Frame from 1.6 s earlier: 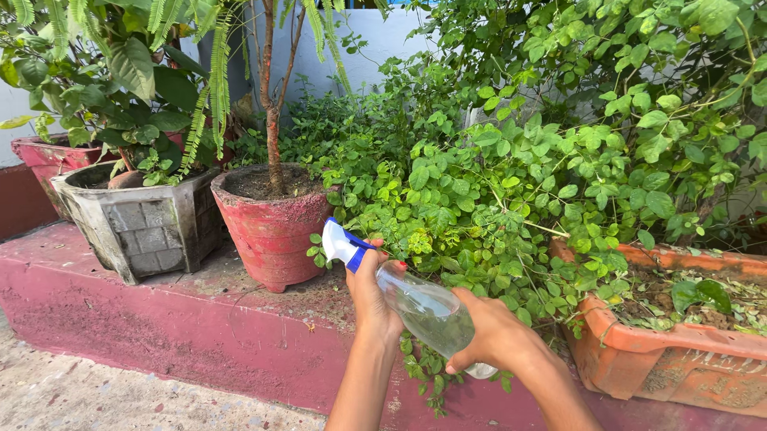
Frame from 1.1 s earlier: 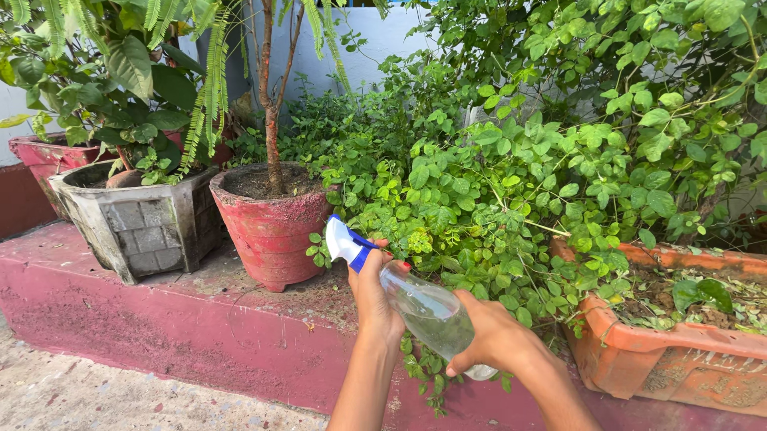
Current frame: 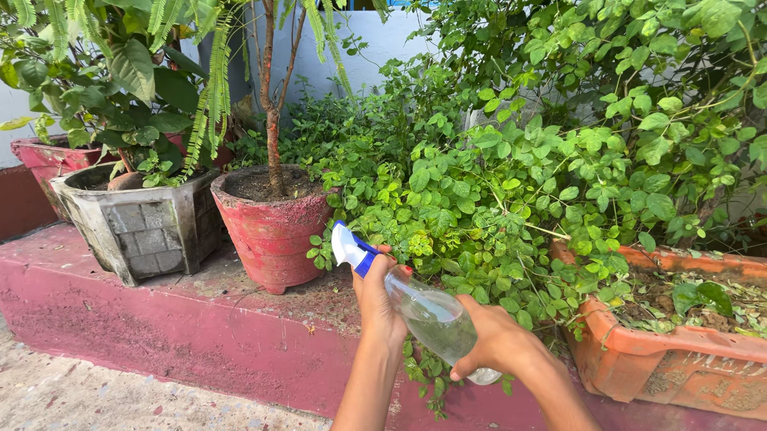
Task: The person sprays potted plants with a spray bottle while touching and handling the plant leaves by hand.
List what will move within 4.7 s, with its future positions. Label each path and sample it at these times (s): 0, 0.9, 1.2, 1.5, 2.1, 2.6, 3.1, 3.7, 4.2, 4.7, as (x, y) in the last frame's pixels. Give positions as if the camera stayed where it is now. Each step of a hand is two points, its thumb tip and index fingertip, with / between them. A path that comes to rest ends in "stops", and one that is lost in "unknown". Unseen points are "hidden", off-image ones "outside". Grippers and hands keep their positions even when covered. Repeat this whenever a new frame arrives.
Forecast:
clear spray bottle with white and blue trigger: (419, 309) (422, 307) (424, 306) (423, 308) (441, 323) (459, 361) (473, 387) outside outside outside
left hand: (388, 256)/(375, 250) (391, 256)/(377, 246) (389, 256)/(376, 248) (390, 255)/(376, 249) (451, 276)/(417, 256) (490, 303)/(462, 273) (482, 346)/(461, 309) (404, 361)/(401, 355) (405, 360)/(408, 350) (417, 362)/(419, 349)
right hand: (461, 380)/(462, 301) (460, 379)/(463, 295) (462, 377)/(465, 292) (461, 379)/(467, 293) (437, 345)/(442, 265) (442, 314)/(462, 262) (467, 324)/(463, 310) (443, 401)/(441, 373) (469, 420)/(469, 402) (465, 416)/(467, 399)

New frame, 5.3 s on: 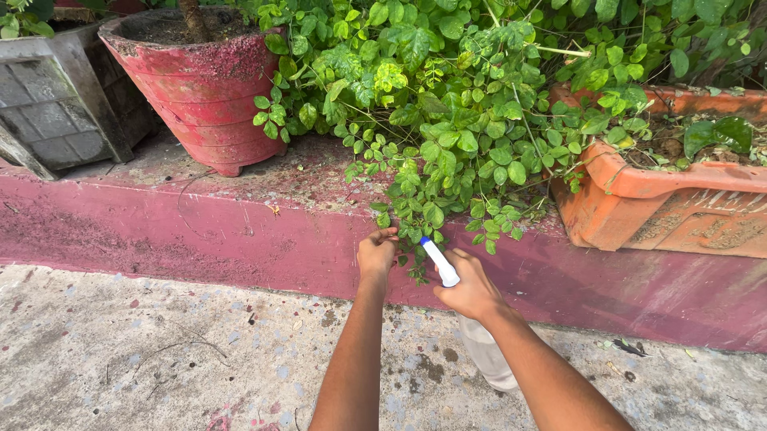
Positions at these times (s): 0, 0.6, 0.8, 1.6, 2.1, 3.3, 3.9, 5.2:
left hand: (392, 245)/(395, 230) (387, 244)/(387, 228) (381, 245)/(378, 226) (381, 243)/(378, 227) (382, 243)/(379, 225) (418, 223)/(418, 215) (424, 225)/(423, 220) (402, 222)/(402, 217)
right hand: (440, 287)/(441, 268) (431, 286)/(433, 266) (428, 286)/(432, 267) (429, 287)/(427, 264) (431, 285)/(432, 264) (444, 281)/(454, 257) (447, 284)/(456, 256) (443, 282)/(454, 250)

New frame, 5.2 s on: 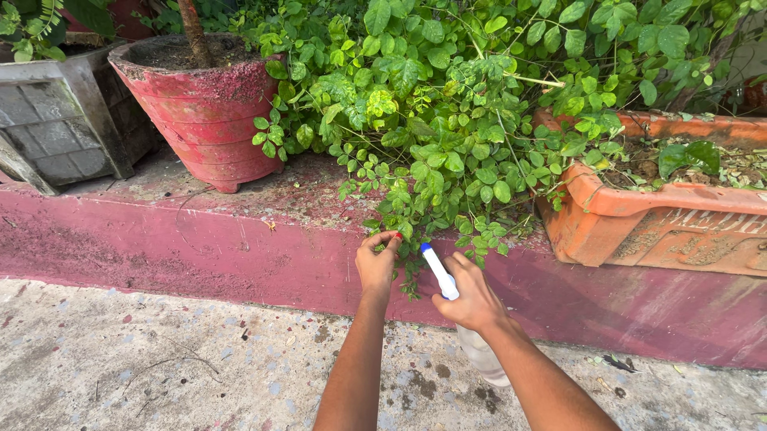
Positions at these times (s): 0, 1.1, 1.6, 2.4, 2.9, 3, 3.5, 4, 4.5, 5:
right hand: (436, 295)/(447, 264) (445, 293)/(454, 277) (450, 284)/(460, 274) (456, 272)/(470, 255) (457, 275)/(469, 253) (455, 277)/(466, 253) (455, 280)/(463, 260) (452, 279)/(462, 259) (443, 274)/(457, 262) (445, 270)/(457, 260)

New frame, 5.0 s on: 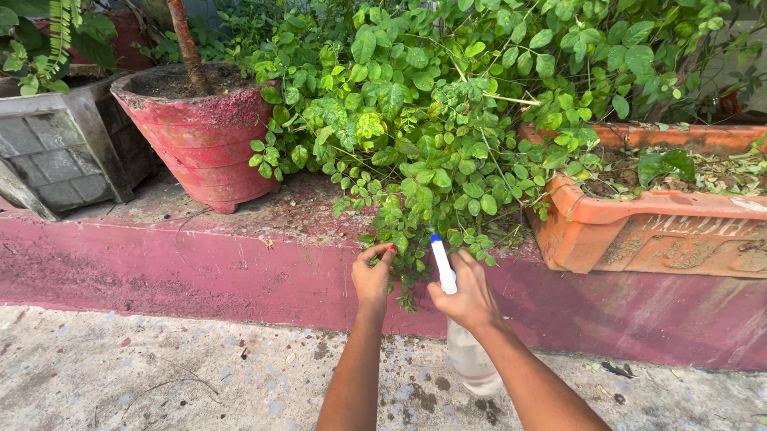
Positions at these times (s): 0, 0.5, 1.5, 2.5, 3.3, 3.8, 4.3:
clear spray bottle with white and blue trigger: (463, 329) (463, 319) (461, 309) (463, 321) (460, 313) (464, 300) (460, 275)
left hand: (392, 251)/(391, 245) (391, 252)/(390, 246) (391, 251)/(390, 247) (391, 252)/(390, 246) (385, 255)/(380, 246) (375, 251)/(372, 246) (384, 256)/(381, 268)
right hand: (437, 282)/(448, 271) (448, 269)/(459, 257) (454, 254)/(463, 246) (444, 265)/(464, 256) (447, 263)/(462, 253) (498, 240)/(489, 231) (525, 235)/(520, 223)

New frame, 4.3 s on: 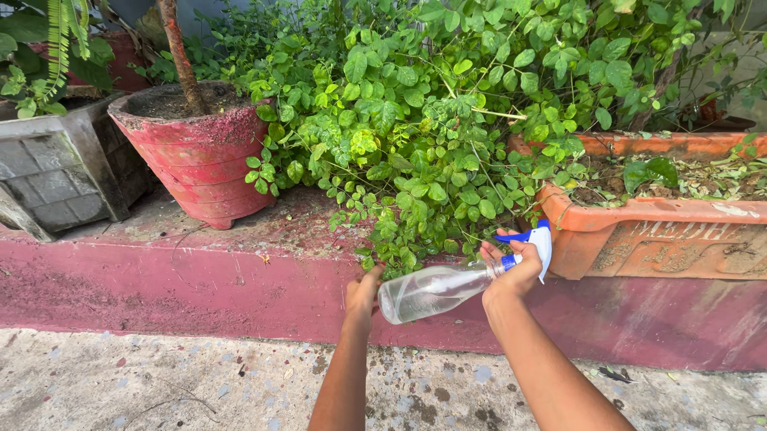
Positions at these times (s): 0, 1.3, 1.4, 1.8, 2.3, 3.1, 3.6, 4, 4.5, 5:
clear spray bottle with white and blue trigger: (455, 284) (467, 221) (461, 225) (458, 266) (457, 243) (465, 227) (448, 218) (458, 207) (480, 210) (485, 215)
left hand: (380, 266)/(377, 277) (399, 246)/(422, 247) (389, 249)/(405, 249) (363, 211)/(368, 204) (371, 191)/(378, 181) (321, 144)/(326, 136) (313, 139)/(313, 129) (335, 149)/(338, 134) (345, 146)/(351, 130) (342, 147)/(352, 135)
right hand: (517, 243)/(512, 231) (482, 157)/(484, 138) (472, 168)/(476, 149) (436, 194)/(430, 195) (452, 183)/(446, 170) (463, 161)/(459, 150) (444, 165)/(443, 150) (458, 154)/(452, 137) (476, 145)/(476, 132) (479, 146)/(477, 131)

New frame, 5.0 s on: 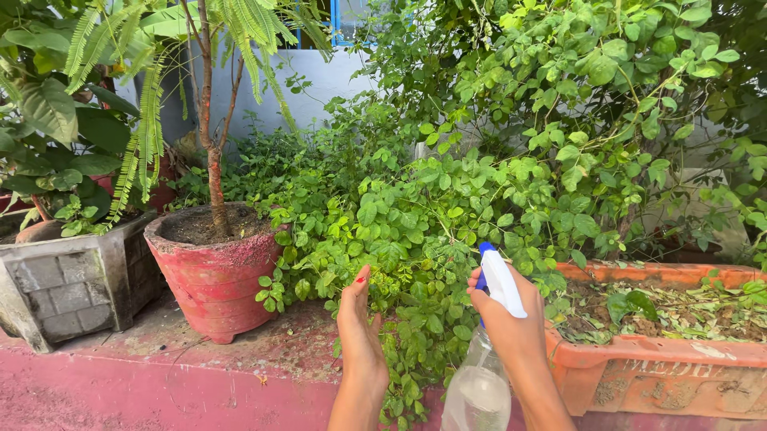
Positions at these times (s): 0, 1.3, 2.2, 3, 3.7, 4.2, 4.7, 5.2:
clear spray bottle with white and blue trigger: (484, 352) (453, 373) (445, 369) (445, 364) (448, 360) (446, 359) (442, 363) (449, 373)
left hand: (358, 283)/(364, 266) (344, 286)/(360, 270) (341, 288)/(359, 271) (345, 287)/(362, 271) (343, 289)/(360, 272) (345, 288)/(363, 271) stops
right hand: (475, 289)/(473, 275) (429, 325)/(424, 312) (432, 316)/(427, 300) (440, 311)/(438, 297) (442, 308)/(437, 287) (440, 307)/(438, 300) (434, 311)/(428, 294) (439, 311)/(432, 293)

